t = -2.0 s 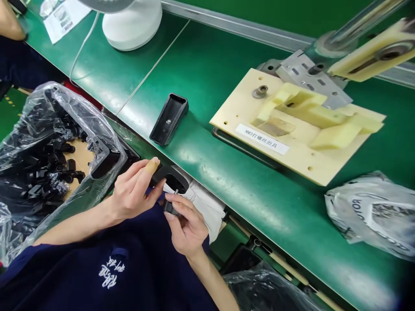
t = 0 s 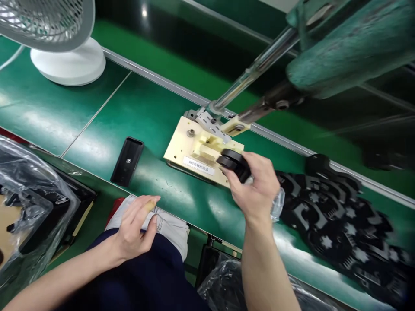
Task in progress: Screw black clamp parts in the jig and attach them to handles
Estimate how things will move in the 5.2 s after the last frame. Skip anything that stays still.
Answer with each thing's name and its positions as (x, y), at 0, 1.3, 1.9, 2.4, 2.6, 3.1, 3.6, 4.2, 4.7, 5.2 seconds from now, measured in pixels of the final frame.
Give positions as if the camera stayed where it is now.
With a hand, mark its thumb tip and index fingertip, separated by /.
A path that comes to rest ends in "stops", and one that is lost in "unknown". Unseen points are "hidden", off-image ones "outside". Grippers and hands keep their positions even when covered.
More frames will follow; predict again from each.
black C-shaped clamp bracket: (236, 162) (220, 152) stops
black clamp knob screw: (226, 162) (210, 151) (210, 151) (210, 151) (210, 151) (210, 151) hidden hidden hidden hidden
small metal screw: hidden hidden (230, 232) (202, 219) (199, 217) (229, 153) (226, 136) (225, 135) (223, 135) hidden
left hand: (153, 214)/(159, 198) (171, 211)/(185, 200) (222, 226)/(223, 209) (204, 214)/(199, 195) (200, 211)/(197, 193) (220, 148)/(219, 130) (236, 141)/(248, 114) (231, 143)/(244, 107) (227, 139)/(242, 101) (222, 140)/(245, 95)
right hand: (222, 165)/(234, 150) (295, 213)/(291, 215) (234, 231)/(235, 239) (203, 218)/(202, 222) (199, 216)/(198, 218) (231, 157)/(223, 159) (226, 136)/(219, 136) (228, 133)/(220, 135) (231, 131)/(221, 136) (230, 131)/(223, 139)

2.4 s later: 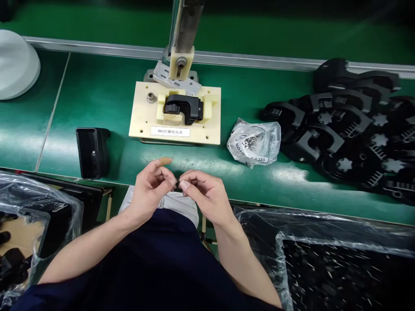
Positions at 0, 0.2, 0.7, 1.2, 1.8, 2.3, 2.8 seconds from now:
small metal screw: (178, 183) (175, 182) (183, 101) (175, 82) (174, 82) (175, 84) hidden
left hand: (178, 177)/(171, 160) (174, 176)/(168, 159) (165, 99)/(154, 77) (186, 83)/(182, 40) (184, 89)/(175, 34) (180, 87)/(173, 27) (176, 90)/(173, 16)
right hand: (180, 182)/(179, 186) (175, 181)/(175, 184) (186, 105)/(181, 111) (178, 83)/(172, 87) (178, 79)/(172, 86) (180, 74)/(177, 86) (179, 74)/(180, 89)

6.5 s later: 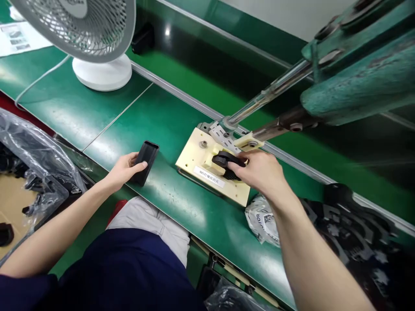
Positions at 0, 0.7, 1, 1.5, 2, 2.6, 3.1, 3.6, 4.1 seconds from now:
black hollow plastic handle: (145, 163) (146, 220) (152, 251) (141, 235) (118, 261) (129, 235) (160, 226) (318, 237) (234, 260)
black C-shaped clamp bracket: (230, 162) (247, 223) (225, 228) (198, 250) (136, 241) (139, 237) (177, 219) (385, 243) (238, 220)
black clamp knob screw: (220, 161) (240, 235) (227, 211) hidden hidden hidden (192, 214) outside (251, 207)
left hand: (150, 161)/(148, 157) (137, 196)/(156, 202) (150, 224)/(166, 229) (154, 215)/(149, 230) (130, 227)/(131, 245) (139, 222)/(130, 225) (167, 210)/(156, 213) (171, 211)/(167, 194) (242, 221)/(218, 184)
right hand: (230, 163)/(234, 163) (263, 251)/(249, 237) (222, 237)/(235, 226) (197, 260)/(186, 259) (150, 246)/(147, 250) (138, 243)/(143, 244) (155, 255)/(160, 221) (350, 262)/(326, 238) (251, 275)/(236, 250)

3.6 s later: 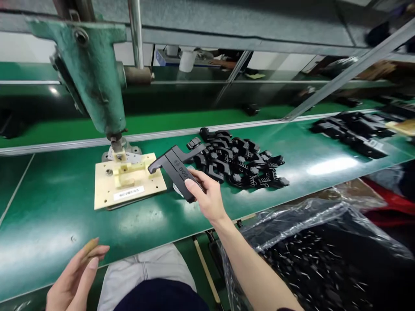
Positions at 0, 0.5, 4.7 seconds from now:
black hollow plastic handle: (180, 175) (149, 239) hidden
black C-shaped clamp bracket: (191, 155) (143, 206) hidden
black clamp knob screw: (193, 143) (138, 192) hidden
left hand: (95, 253)/(95, 239) (129, 210)/(124, 191) (63, 243)/(42, 222)
right hand: (185, 178)/(182, 171) (151, 240)/(149, 229) unknown

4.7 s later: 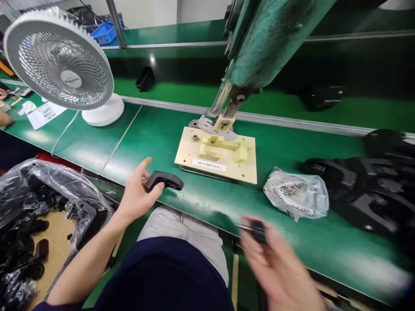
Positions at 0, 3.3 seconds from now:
black C-shaped clamp bracket: (164, 180) (237, 207)
left hand: (158, 180)/(148, 158) (149, 181)/(134, 166)

